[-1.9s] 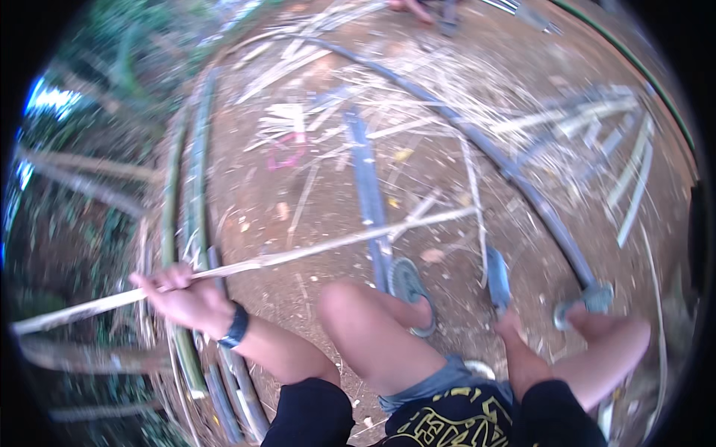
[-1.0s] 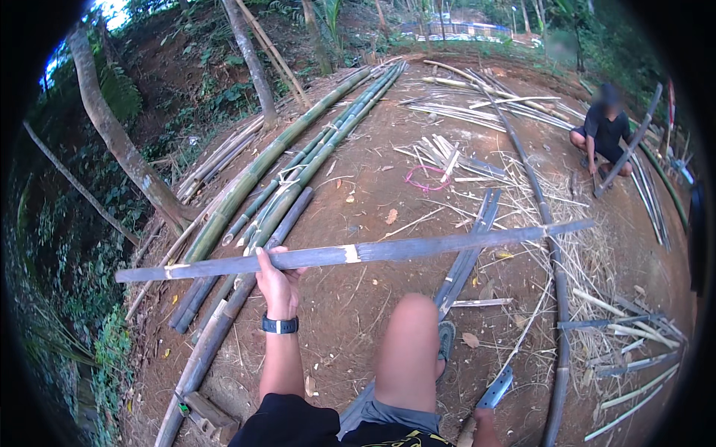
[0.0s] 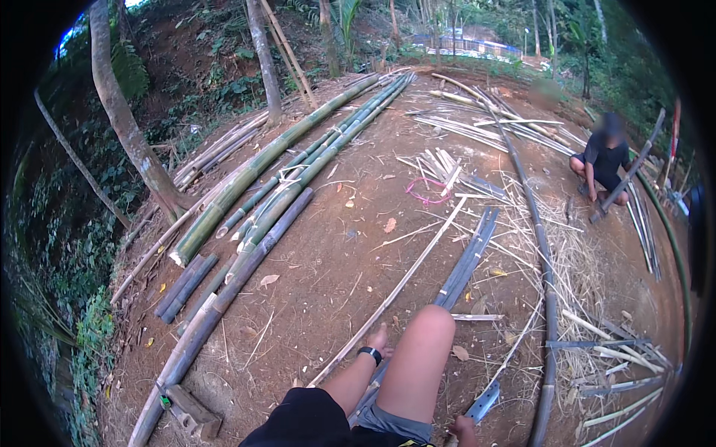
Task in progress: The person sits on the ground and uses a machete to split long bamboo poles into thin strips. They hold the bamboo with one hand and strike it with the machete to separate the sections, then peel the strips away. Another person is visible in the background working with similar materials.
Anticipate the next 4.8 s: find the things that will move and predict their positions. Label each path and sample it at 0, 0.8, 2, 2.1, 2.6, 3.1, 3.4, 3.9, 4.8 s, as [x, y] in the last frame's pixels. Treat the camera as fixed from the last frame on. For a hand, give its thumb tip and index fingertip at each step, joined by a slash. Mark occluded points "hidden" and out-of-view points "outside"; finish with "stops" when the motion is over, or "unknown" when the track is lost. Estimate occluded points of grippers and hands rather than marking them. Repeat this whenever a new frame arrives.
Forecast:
dark-skinned bamboo strip: [394, 295] [398, 295] [427, 295] [433, 294] [454, 291] [526, 336] stops
left hand: [383, 320]/[382, 334] [339, 365]/[317, 354] [333, 362]/[325, 354] [338, 362]/[331, 355] [353, 359]/[345, 360] [397, 304]/[395, 309] [504, 318]/[509, 296] [493, 428]/[520, 426] [483, 425]/[510, 420]
right hand: [455, 418]/[453, 417] [462, 418]/[465, 420] [457, 430]/[456, 433] [453, 430]/[453, 432] [451, 422]/[450, 425] [455, 415]/[455, 417] [451, 407]/[452, 405] [464, 414]/[465, 410] [466, 406]/[468, 404]

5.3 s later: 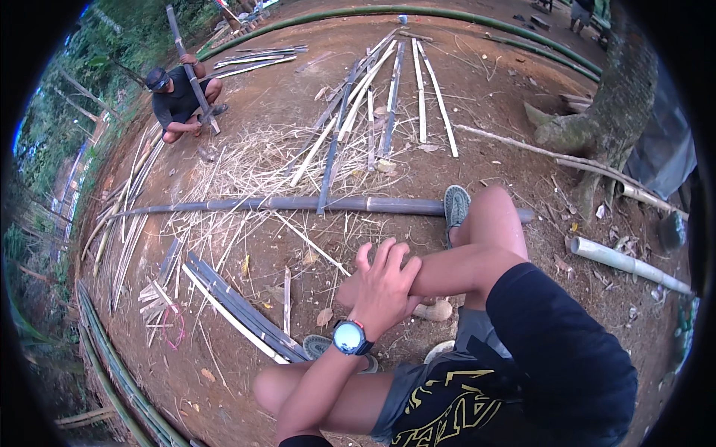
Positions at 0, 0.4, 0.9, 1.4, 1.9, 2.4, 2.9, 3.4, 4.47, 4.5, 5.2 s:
machete with wooden handle: [424, 311] [424, 311] [424, 311] [424, 311] [424, 311] [424, 311] [424, 311] [424, 311] [424, 311] [424, 311] [396, 294]
pale-faced bamboo strip: [393, 101] [393, 101] [393, 101] [393, 101] [393, 101] [383, 115] [387, 109] [367, 103] [311, 160] [307, 163] [280, 183]
left hand: [420, 294]/[417, 263] [364, 202]/[350, 194] [356, 228]/[347, 223] [289, 259]/[284, 258] [307, 289]/[296, 277] [306, 283]/[295, 269] [306, 268]/[294, 260] [334, 279]/[320, 262] [270, 212]/[276, 219] [265, 211]/[269, 216] [225, 229]/[242, 234]
right hand: [379, 299]/[380, 294] [361, 295]/[363, 287] [404, 239]/[388, 239] [415, 164]/[418, 161] [412, 143]/[419, 134] [387, 144]/[400, 143] [396, 147]/[397, 147] [354, 154]/[354, 159] [381, 110]/[384, 120] [394, 97]/[396, 107] [420, 321]/[428, 301]

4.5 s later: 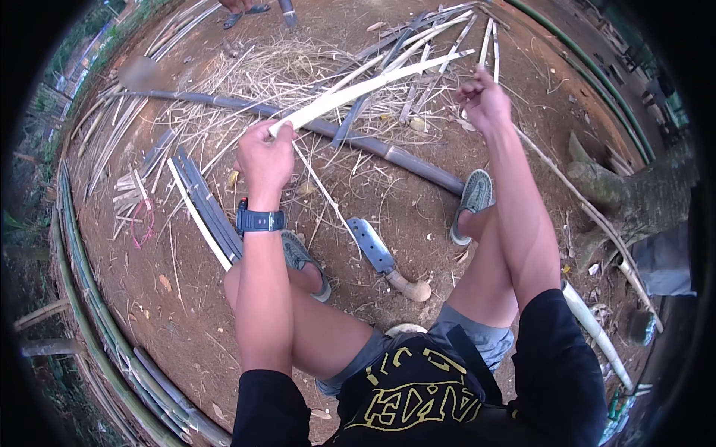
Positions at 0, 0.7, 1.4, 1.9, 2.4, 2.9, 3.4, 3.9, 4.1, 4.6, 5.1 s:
machete with wooden handle: [380, 259] [381, 254] [378, 245] [341, 119] [456, 120] [428, 154] [354, 109] [384, 116] [390, 118] [403, 116] [420, 113]
pale-faced bamboo strip: [358, 91] [322, 102] [339, 90] [377, 83] [363, 89] [366, 90] [380, 93] [360, 100] [365, 98] [382, 102] [416, 105]
left hand: [284, 127]/[287, 134] [230, 139]/[250, 148] [241, 127]/[259, 133] [257, 138]/[267, 152] [220, 150]/[242, 164] [219, 151]/[241, 163] [242, 152]/[257, 181] [247, 149]/[263, 158] [271, 197]/[254, 144] [282, 188]/[294, 154] [332, 191]/[333, 145]
right hand: [479, 67]/[476, 77] [396, 291]/[411, 274] [368, 256]/[372, 256] [401, 190]/[402, 162] [437, 130]/[435, 138] [417, 161]/[416, 163] [405, 183]/[406, 161] [401, 167]/[409, 156] [395, 163]/[401, 156] [398, 166]/[403, 157] [402, 161]/[406, 157]

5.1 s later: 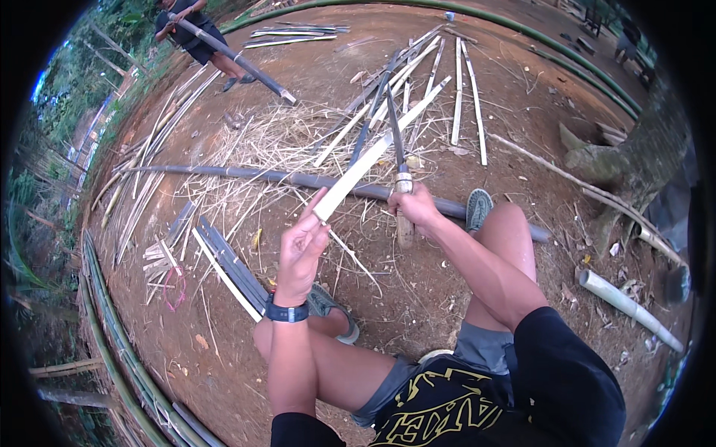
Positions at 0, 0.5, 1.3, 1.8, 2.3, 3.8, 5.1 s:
machete with wooden handle: [399, 154] [390, 156] [374, 138] [350, 166] [330, 179] [305, 257] [379, 156]
pale-faced bamboo strip: [375, 152] [386, 146] [378, 97] [320, 152] [319, 149] [300, 224] [336, 164]
left hand: [327, 234]/[324, 199] [277, 205]/[304, 183] [200, 133]/[232, 165] [131, 244]/[181, 249] [154, 230]/[188, 231] [118, 371]/[136, 381] [169, 269]/[205, 231]
right hand: [393, 201]/[396, 196] [378, 198]/[382, 194] [394, 194]/[394, 181] [392, 214]/[387, 201] [377, 223]/[376, 212] [374, 258]/[363, 251] [384, 190]/[391, 190]

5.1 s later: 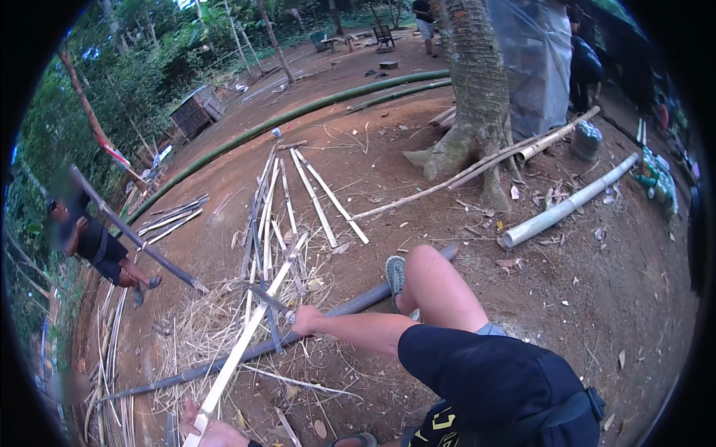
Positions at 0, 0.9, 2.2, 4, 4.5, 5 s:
machete with wooden handle: [277, 305] [277, 296] [305, 309] [279, 424] [276, 445] [298, 401]
pale-faced bamboo strip: [246, 335] [274, 290] [215, 404] hidden hidden hidden
left hand: outside/[190, 427] outside/[142, 435] outside unknown
right hand: [298, 328]/[305, 323] [301, 326]/[307, 326] [331, 325]/[335, 318] [318, 425]/[315, 420] [325, 439]/[314, 435] [331, 401]/[327, 398]

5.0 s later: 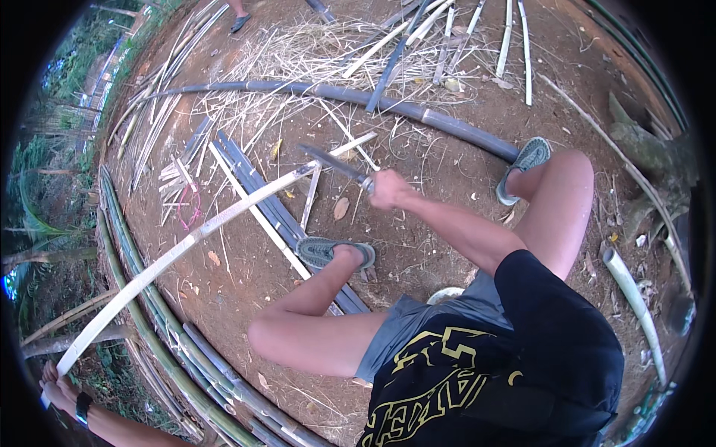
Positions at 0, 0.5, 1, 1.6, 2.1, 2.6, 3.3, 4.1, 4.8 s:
machete with wooden handle: [349, 171] [407, 153] [431, 163] [433, 146] [438, 62] [450, 79] [426, 94] [451, 53] [287, 177]
pale-faced bamboo strip: hidden [192, 231] [231, 245] [205, 179] [300, 132] [342, 162] [336, 154] [358, 81] [373, 74]
right hand: [380, 197]/[377, 191] [419, 174]/[423, 170] [443, 188]/[449, 188] [424, 171]/[429, 174] [423, 99]/[425, 112] [410, 95]/[406, 99] [392, 95]/[391, 97] [420, 88]/[424, 87] [357, 221]/[378, 190]

